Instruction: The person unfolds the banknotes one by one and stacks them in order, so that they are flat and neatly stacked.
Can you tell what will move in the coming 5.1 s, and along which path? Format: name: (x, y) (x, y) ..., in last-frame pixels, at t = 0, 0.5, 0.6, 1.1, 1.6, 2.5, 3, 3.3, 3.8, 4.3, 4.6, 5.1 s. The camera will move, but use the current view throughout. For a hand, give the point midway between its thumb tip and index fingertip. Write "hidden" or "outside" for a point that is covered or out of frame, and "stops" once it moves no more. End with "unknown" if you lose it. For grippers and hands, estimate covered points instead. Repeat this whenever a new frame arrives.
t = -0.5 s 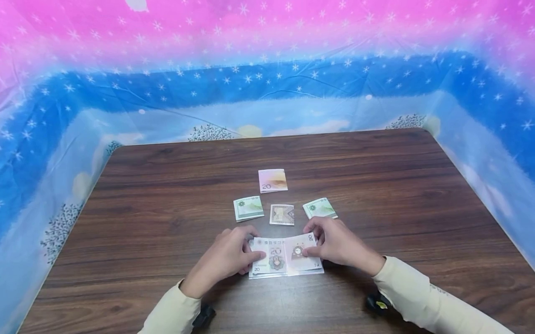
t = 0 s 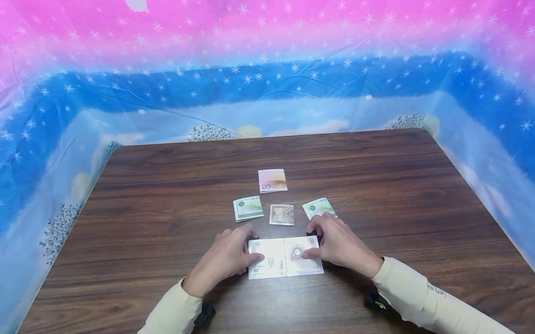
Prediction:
pink 20 banknote: (273, 180) (273, 180) (273, 180) (273, 180) (274, 179) (285, 173) (277, 196) (269, 216) (271, 219) stops
left hand: (256, 243) (253, 226) (252, 226) (251, 226) (250, 226) (245, 213) (246, 208) (248, 209) (253, 211) (264, 207) (268, 212) (264, 209)
right hand: (299, 241) (294, 207) (290, 201) (275, 178) (275, 176) (287, 166) (282, 187) (276, 204) (275, 215) (267, 218) (264, 220) (269, 219)

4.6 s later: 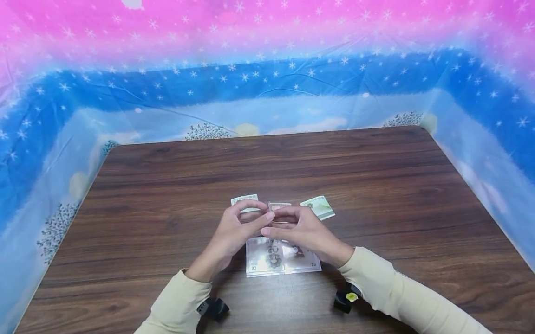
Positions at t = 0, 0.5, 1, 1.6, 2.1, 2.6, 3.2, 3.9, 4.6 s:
pink 20 banknote: (269, 219) (270, 219) (274, 221) (278, 222) (283, 242) (284, 254) stops
left hand: (266, 210) (261, 208) (252, 210) (249, 214) (257, 232) (258, 243) (256, 241) (250, 230) (249, 229)
right hand: (261, 219) (266, 217) (279, 215) (287, 213) (295, 228) (295, 241) (298, 241) (314, 206) (315, 203)

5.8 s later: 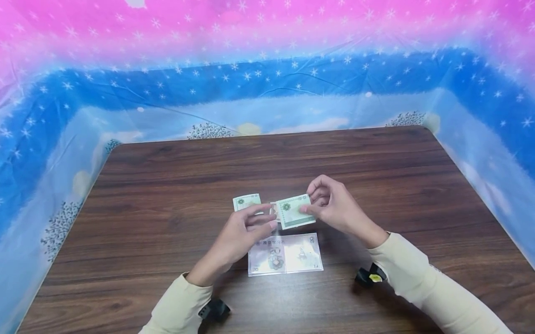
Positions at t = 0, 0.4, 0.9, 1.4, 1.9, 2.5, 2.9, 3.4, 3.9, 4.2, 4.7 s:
green 2 banknote: (295, 212) (286, 221) (285, 220) (280, 226) (280, 220) (285, 218) (284, 221) (287, 243) (285, 255) stops
left hand: (269, 213) (273, 218) (272, 215) (273, 214) (269, 211) (260, 212) (256, 214) (260, 234) (259, 245) (258, 246) (249, 222)
right hand: (298, 201) (290, 210) (283, 214) (274, 218) (279, 215) (294, 209) (296, 212) (298, 231) (296, 243) (299, 241) (294, 222)

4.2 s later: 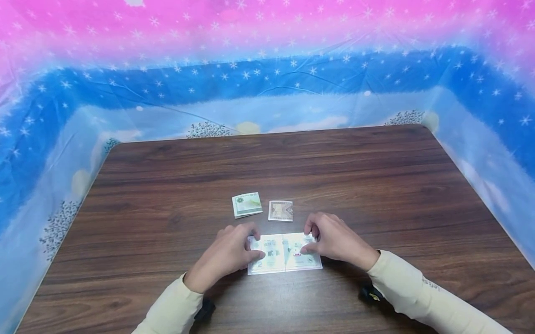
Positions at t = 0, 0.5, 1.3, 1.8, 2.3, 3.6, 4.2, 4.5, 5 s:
green 2 banknote: (247, 204) (247, 204) (251, 194) (254, 190) (257, 188) (264, 207) (268, 213) (271, 212) (276, 210)
left hand: (257, 245) (248, 220) (250, 208) (253, 204) (255, 206) (252, 200) (265, 205) (263, 204) (255, 205)
right hand: (298, 240) (293, 220) (270, 184) (267, 182) (262, 183) (269, 204) (264, 212) (270, 210) (286, 204)

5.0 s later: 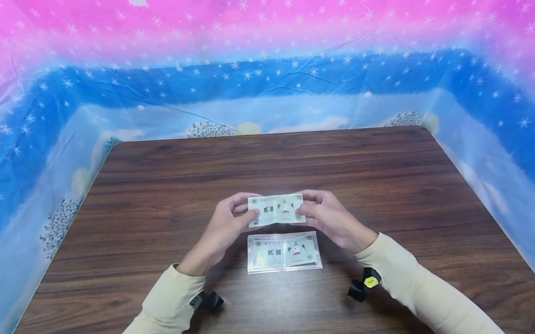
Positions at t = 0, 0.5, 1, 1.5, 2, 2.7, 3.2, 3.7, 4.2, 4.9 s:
green 2 banknote: (277, 210) (278, 212) (283, 233) (283, 251) stops
left hand: (256, 204) (254, 208) (261, 228) (261, 242) (260, 242) (272, 221) (275, 229) (275, 221) (266, 204) (275, 208)
right hand: (286, 204) (289, 207) (295, 224) (295, 240) (297, 239) (293, 205) (291, 202) (290, 204) (284, 206) (270, 215)

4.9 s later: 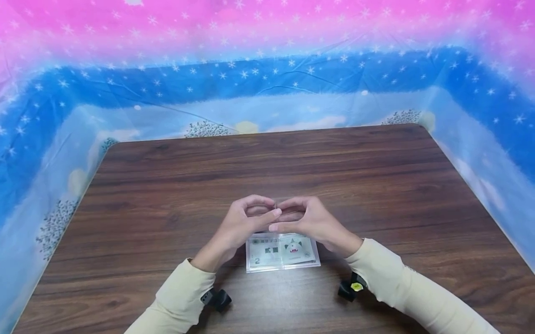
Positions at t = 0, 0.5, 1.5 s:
small brown banknote: (277, 214) (279, 217) (279, 234)
left hand: (273, 207) (270, 209) (261, 228)
right hand: (268, 214) (275, 215) (288, 227)

